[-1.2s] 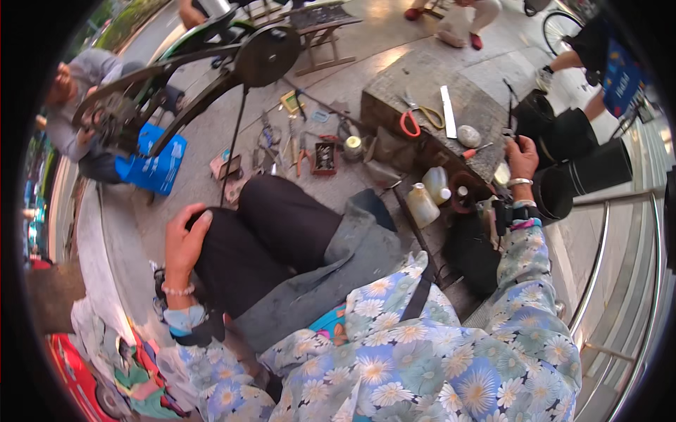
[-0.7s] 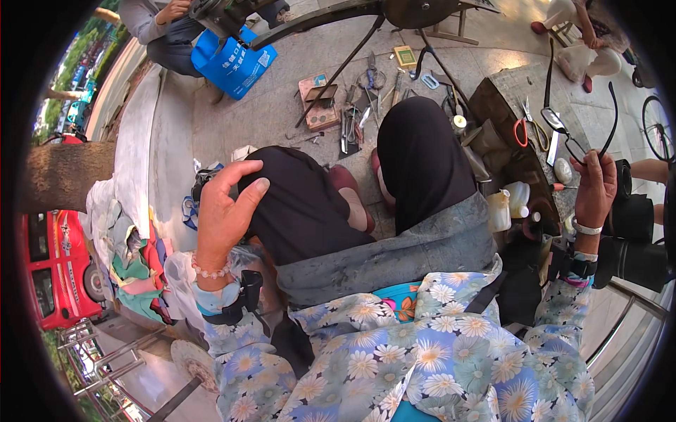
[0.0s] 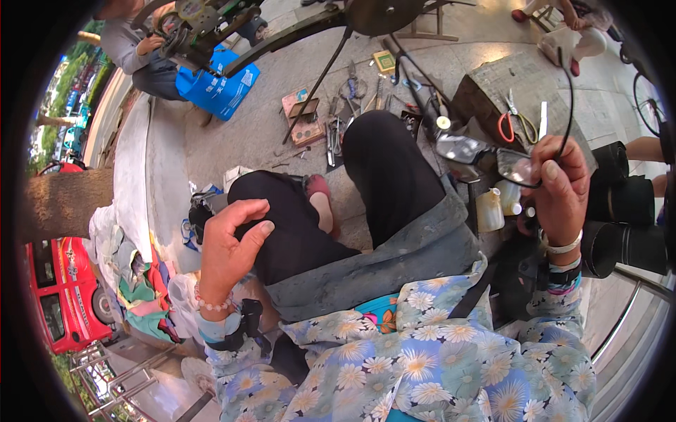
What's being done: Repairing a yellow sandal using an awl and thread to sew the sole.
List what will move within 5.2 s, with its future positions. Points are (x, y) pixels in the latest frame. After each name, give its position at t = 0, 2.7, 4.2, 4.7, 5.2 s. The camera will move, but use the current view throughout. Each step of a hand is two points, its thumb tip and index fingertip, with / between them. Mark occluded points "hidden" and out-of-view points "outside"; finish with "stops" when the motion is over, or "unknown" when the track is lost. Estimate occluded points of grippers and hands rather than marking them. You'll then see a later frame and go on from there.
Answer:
yellow and black sandal: hidden (648, 116) (510, 189) (501, 149) (480, 222)
gray-blue work cloth: (380, 269) (380, 269) (365, 264) (335, 194) (347, 197)

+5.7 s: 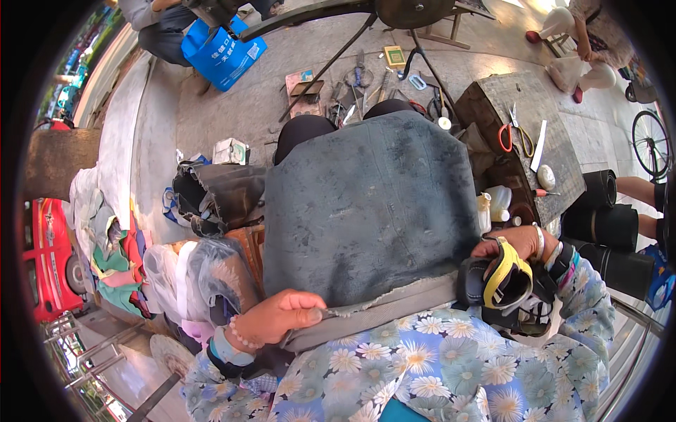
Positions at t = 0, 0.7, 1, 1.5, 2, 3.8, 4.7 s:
yellow and black sandal: (501, 283) (446, 157) (409, 175) (375, 187) (443, 181) (472, 127) (453, 122)
gray-blue work cloth: (368, 216) (360, 232) (345, 242) (353, 256) (319, 200) (352, 216) (367, 201)
left hand: (319, 323)/(322, 329) (260, 184)/(263, 171) (240, 227)/(242, 227) (184, 220)/(181, 223) (272, 224)/(250, 189) (241, 196)/(233, 170) (348, 266)/(343, 231)
right hand: (493, 280)/(475, 270) (439, 135)/(426, 119) (396, 164)/(390, 154) (385, 167)/(385, 158) (444, 169)/(442, 135) (495, 117)/(468, 107) (441, 101)/(427, 100)

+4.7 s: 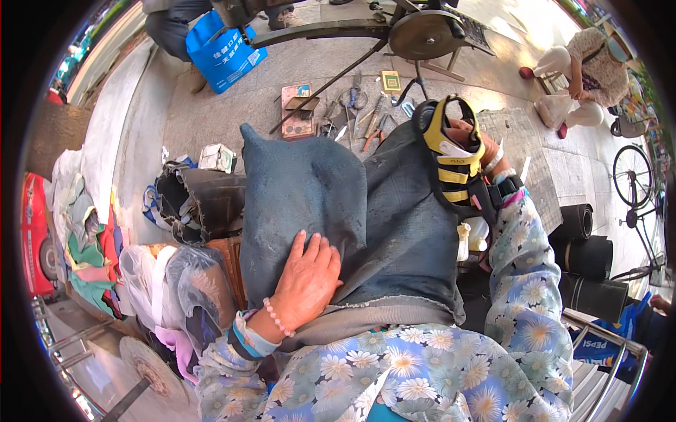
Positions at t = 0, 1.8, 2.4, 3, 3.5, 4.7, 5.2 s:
yellow and black sandal: (451, 153) (323, 211) (330, 200) (330, 203) (327, 199) (334, 214) (337, 195)
gray-blue work cloth: (359, 222) (352, 264) stops
left hand: (336, 284)/(334, 250) (311, 250)/(302, 227) (297, 239)/(290, 210) (293, 214)/(292, 218) (293, 214)/(301, 220) (308, 229)/(310, 228) (291, 248)/(291, 235)
right hand: (442, 131)/(428, 128) (351, 234)/(348, 220) (339, 245)/(320, 231) (339, 239)/(331, 229) (324, 236)/(299, 221) (338, 252)/(321, 240) (325, 256)/(323, 247)

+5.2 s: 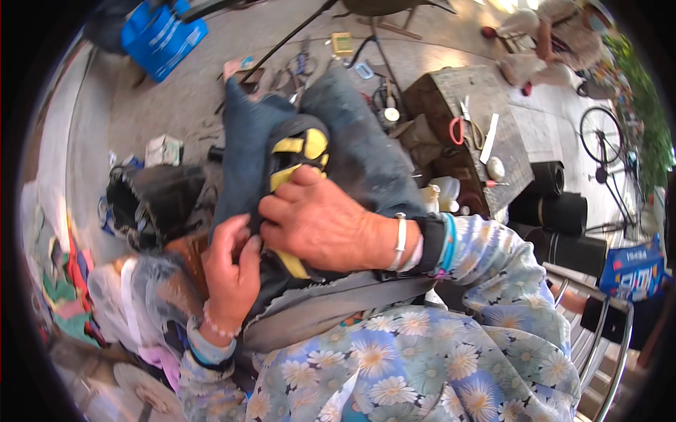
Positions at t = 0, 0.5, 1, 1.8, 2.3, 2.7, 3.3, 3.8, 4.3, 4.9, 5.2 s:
yellow and black sandal: (293, 174) (309, 171) (296, 191) (307, 190) (300, 196) (300, 196) (299, 187) (301, 183) (294, 176) (306, 181) (303, 182)
red-handled screwdriver: (495, 184) (495, 184) (495, 184) (499, 191) (500, 194) (412, 181) (242, 258) (250, 261) (245, 260) (269, 245) (263, 259)
left hand: (249, 240)/(248, 225) (247, 261)/(250, 254) (235, 251)/(242, 238) (258, 258)/(261, 243) (233, 250)/(233, 233) (315, 278)/(304, 224) (230, 299)/(230, 267) (235, 308)/(242, 266) (226, 285)/(229, 264) (251, 292)/(257, 253) (238, 321)/(244, 277)
right hand: (288, 246)/(285, 235) (278, 246)/(274, 235) (393, 160)/(396, 142) (491, 173)/(493, 179) (512, 188)/(510, 186) (400, 219)/(404, 174) (321, 231)/(290, 224) (300, 228)/(285, 222) (278, 243)/(276, 234) (299, 233)/(288, 229) (303, 225)/(289, 222)

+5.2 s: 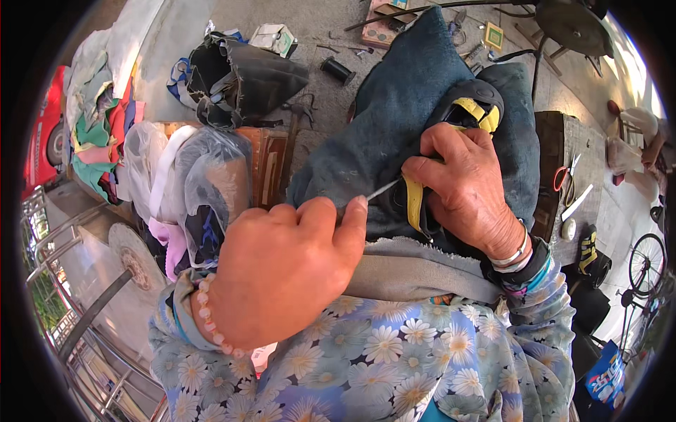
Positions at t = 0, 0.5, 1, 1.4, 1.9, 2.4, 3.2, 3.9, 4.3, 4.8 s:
yellow and black sandal: (449, 148) (444, 152) (430, 193) stops
red-handled screwdriver: (370, 196) (366, 198) (357, 181) (545, 214) (550, 232) hidden hidden hidden hidden hidden
clear plastic bag of materials: (214, 190) (214, 190) (214, 190) (214, 190) (214, 190) (214, 190) (187, 223) (158, 247) (146, 297) (193, 320)
left hand: (318, 250)/(353, 208) (319, 243)/(350, 206) (327, 251)/(344, 159) (451, 275)/(499, 190) (221, 169)/(224, 147) (242, 263)/(237, 255) (198, 246)/(182, 243) (142, 227)/(143, 223) (124, 324)/(121, 316) (161, 329)/(163, 327)
right hand: (428, 187)/(419, 177) (431, 185)/(429, 171) (493, 230)/(482, 194) (535, 231)/(518, 189) (552, 224)/(545, 223) (510, 159)/(504, 161) (553, 124)/(548, 125) (553, 126)/(549, 127) (565, 166)/(562, 166) (556, 153)/(553, 155)

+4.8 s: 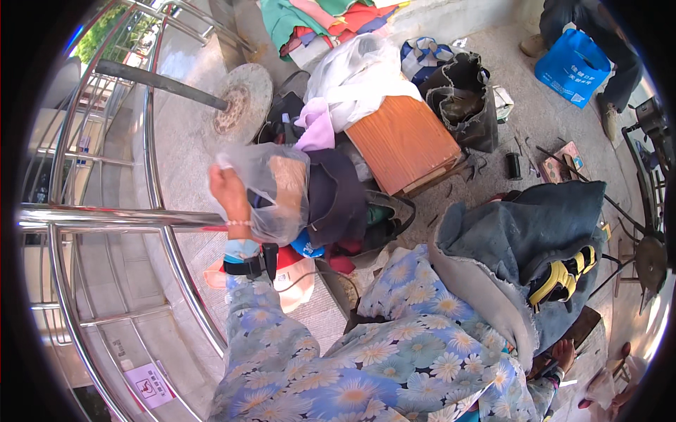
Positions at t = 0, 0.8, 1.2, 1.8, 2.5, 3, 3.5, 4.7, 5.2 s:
wooden box lid: (404, 142) (404, 142) (404, 141) (407, 134) (402, 112) (393, 106) (395, 108) (409, 121) (407, 128)
left hand: (224, 165)/(226, 166) (386, 166)/(378, 169) (385, 169)/(375, 173) (372, 165)/(378, 169) (385, 164)/(389, 164) (403, 146)/(401, 144) (407, 149)/(400, 143) (476, 231)/(476, 230) (471, 239)/(478, 233)
right hand: (572, 342)/(569, 342) (614, 346)/(617, 337) (642, 167)/(612, 128) (454, 161)/(460, 161) (434, 140)/(423, 119) (432, 140)/(420, 112) (430, 141)/(420, 116) (444, 143)/(437, 137) (427, 166)/(424, 162)

